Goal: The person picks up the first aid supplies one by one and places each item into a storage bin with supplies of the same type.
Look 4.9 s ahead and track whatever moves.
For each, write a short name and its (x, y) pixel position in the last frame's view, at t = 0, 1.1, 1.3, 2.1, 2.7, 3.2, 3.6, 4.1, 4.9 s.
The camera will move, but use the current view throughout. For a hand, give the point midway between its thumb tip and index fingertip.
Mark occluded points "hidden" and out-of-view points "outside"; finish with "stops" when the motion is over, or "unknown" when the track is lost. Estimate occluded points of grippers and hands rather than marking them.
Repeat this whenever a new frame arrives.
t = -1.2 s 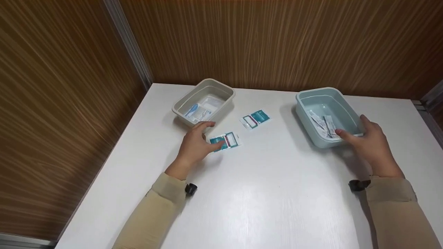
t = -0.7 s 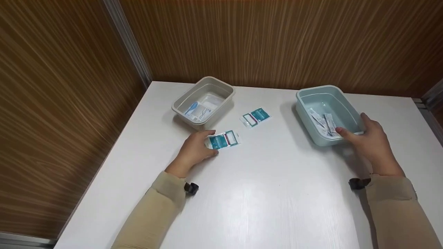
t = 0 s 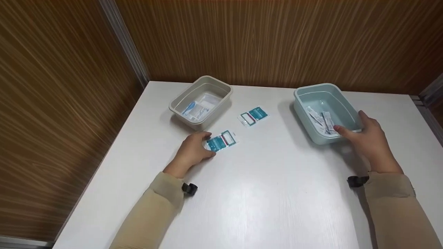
teal and white sachet: (221, 141) (222, 144) (223, 141) (215, 119) (203, 102) (196, 98) (200, 110) stops
left hand: (216, 142) (218, 145) (219, 143) (214, 124) (201, 107) (194, 101) (197, 100) (215, 99) (245, 112)

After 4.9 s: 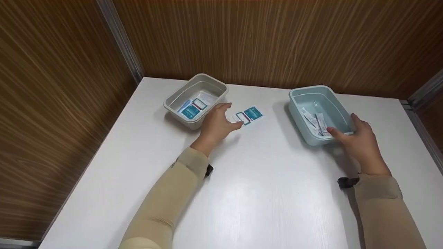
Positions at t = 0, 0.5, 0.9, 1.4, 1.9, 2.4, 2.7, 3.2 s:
teal and white sachet: (248, 116) (248, 116) (248, 116) (248, 116) (249, 113) (246, 108) (238, 96) (207, 86)
left hand: (240, 112) (246, 115) (245, 118) (244, 118) (246, 114) (243, 110) (233, 101) (203, 90)

